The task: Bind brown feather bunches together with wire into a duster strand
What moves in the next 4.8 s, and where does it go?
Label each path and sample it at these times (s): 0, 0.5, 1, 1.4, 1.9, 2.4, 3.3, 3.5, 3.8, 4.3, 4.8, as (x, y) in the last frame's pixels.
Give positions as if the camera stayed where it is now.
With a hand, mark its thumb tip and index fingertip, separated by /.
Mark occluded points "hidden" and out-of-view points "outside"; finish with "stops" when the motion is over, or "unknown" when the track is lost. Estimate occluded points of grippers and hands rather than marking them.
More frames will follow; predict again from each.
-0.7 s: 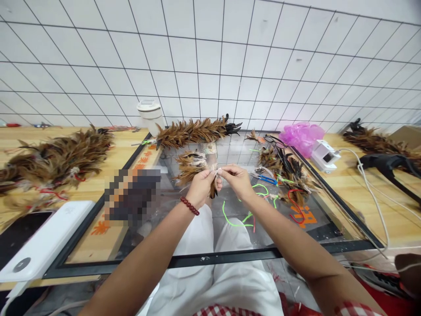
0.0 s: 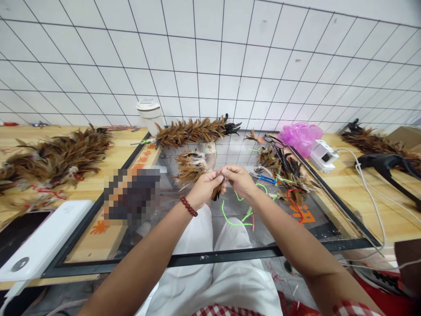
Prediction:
small brown feather bunch: (216, 187) (215, 186) (227, 168) (217, 185) (215, 186) (213, 175) (209, 175) (201, 169) (202, 167) (214, 177) (222, 181)
left hand: (227, 175)/(226, 180) (226, 174)/(224, 182) (213, 167)/(212, 167) (219, 169)/(222, 173) (225, 173)/(223, 182) (215, 172)/(214, 180) (208, 166)/(209, 172) (195, 159)/(198, 165) (199, 156)/(201, 165) (218, 168)/(216, 180) (225, 173)/(224, 174)
right hand: (222, 170)/(219, 174) (225, 168)/(218, 167) (238, 156)/(237, 159) (221, 170)/(221, 173) (224, 171)/(222, 171) (219, 169)/(218, 168) (217, 172)/(217, 172) (216, 176)/(218, 177) (220, 182)/(219, 182) (218, 173)/(220, 167) (224, 171)/(223, 171)

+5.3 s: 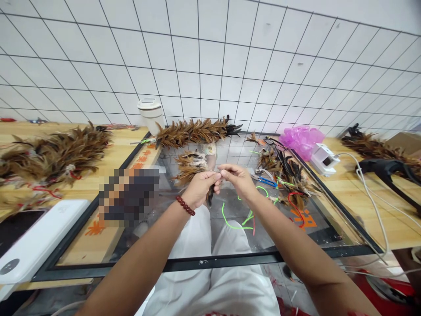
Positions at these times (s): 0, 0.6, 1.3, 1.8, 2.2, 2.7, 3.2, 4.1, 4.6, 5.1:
small brown feather bunch: (212, 190) (214, 187) (213, 192) (214, 189) (214, 191) (215, 190) (214, 192) (201, 175) (213, 178) (212, 180)
left hand: (225, 174)/(220, 182) (219, 169)/(218, 173) (226, 175)/(225, 181) (226, 174)/(225, 180) (226, 173)/(226, 179) (227, 175)/(225, 180) (227, 175)/(226, 180) (204, 157)/(204, 165) (216, 174)/(218, 179) (214, 174)/(215, 181)
right hand: (222, 172)/(220, 168) (217, 176)/(220, 175) (224, 171)/(222, 169) (225, 169)/(226, 168) (227, 171)/(228, 170) (224, 172)/(226, 174) (224, 174)/(224, 175) (224, 180)/(219, 178) (223, 179)/(218, 179) (223, 179)/(220, 172)

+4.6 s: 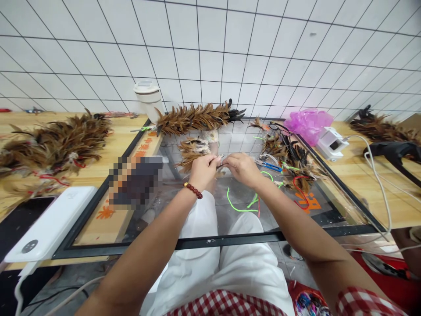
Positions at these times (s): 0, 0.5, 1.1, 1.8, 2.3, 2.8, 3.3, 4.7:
small brown feather bunch: (216, 164) (215, 166) (218, 175) (216, 175) (215, 174) (218, 175) stops
left hand: (219, 159)/(221, 165) (217, 160)/(218, 167) (231, 162)/(227, 168) (225, 154)/(225, 162) (221, 153)/(221, 159) (229, 158)/(227, 166) stops
right hand: (227, 164)/(222, 166) (227, 165)/(223, 158) (228, 158)/(225, 153) (228, 155)/(229, 154) (227, 160)/(220, 154) (227, 156)/(223, 154) (228, 157)/(222, 149) (240, 145)/(241, 148)

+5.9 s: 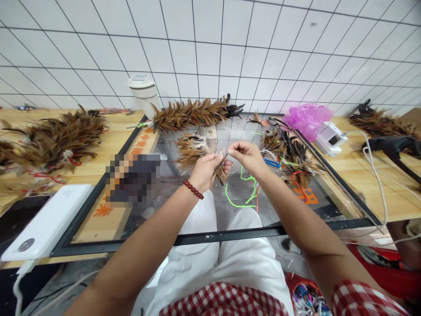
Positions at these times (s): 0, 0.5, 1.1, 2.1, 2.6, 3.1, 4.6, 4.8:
small brown feather bunch: (219, 170) (218, 171) (218, 170) (219, 169) (214, 173) (206, 169) (200, 160) (199, 157)
left hand: (226, 154)/(226, 159) (227, 155)/(226, 161) (226, 155)/(225, 162) (225, 151)/(224, 158) (227, 155)/(224, 162) (217, 148)/(215, 156) (200, 141)/(201, 149) (201, 141)/(203, 150)
right hand: (227, 152)/(230, 154) (229, 147)/(226, 147) (226, 151)/(220, 151) (247, 171)/(246, 173) (235, 160)/(234, 157) (226, 145)/(223, 146) (225, 162)/(222, 164) (222, 162)/(219, 155)

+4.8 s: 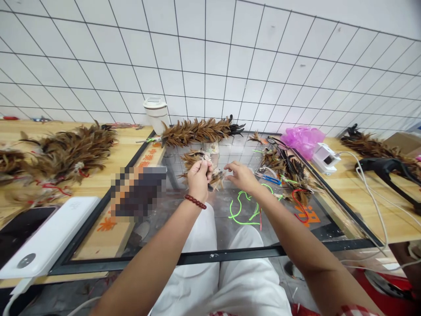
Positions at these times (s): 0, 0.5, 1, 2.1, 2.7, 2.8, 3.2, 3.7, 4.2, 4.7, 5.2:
small brown feather bunch: (207, 172) (214, 173) (220, 180) (217, 186) (218, 183) (219, 183) (219, 181) (220, 185) (212, 177) (213, 180) (218, 179)
left hand: (209, 158)/(210, 165) (216, 165)/(218, 169) (226, 173)/(226, 181) (227, 169)/(225, 174) (224, 166)/(223, 169) (224, 166)/(223, 168) (225, 167)/(223, 171) (227, 167)/(224, 172) (215, 159)/(213, 167) (218, 162)/(216, 169) (224, 170)/(224, 176)
right hand: (226, 177)/(223, 171) (233, 174)/(230, 176) (228, 175)/(225, 176) (224, 174)/(223, 171) (221, 176)/(225, 178) (223, 174)/(225, 177) (224, 172)/(226, 169) (227, 171)/(227, 170) (229, 174)/(222, 169) (228, 180)/(224, 180) (232, 174)/(228, 175)

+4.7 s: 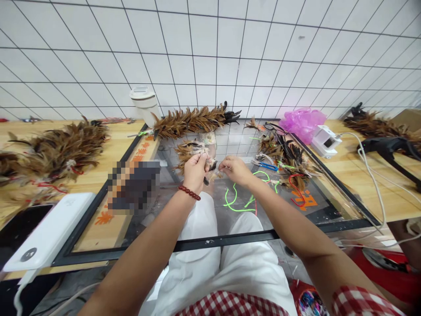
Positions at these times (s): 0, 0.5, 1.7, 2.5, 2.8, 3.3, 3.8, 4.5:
small brown feather bunch: (206, 170) (212, 169) (212, 173) (213, 173) (213, 177) (215, 180) (192, 160) (211, 168)
left hand: (209, 151)/(209, 159) (217, 159)/(217, 166) (220, 159)/(218, 166) (220, 160)/(219, 166) (226, 164)/(222, 169) (228, 163)/(227, 170) (192, 142)/(194, 151) (214, 159)/(216, 164)
right hand: (223, 169)/(219, 170) (226, 163)/(222, 164) (218, 163)/(219, 166) (217, 161)/(220, 160) (223, 160)/(217, 156) (222, 159)/(223, 162) (222, 164)/(216, 162) (223, 165)/(220, 167)

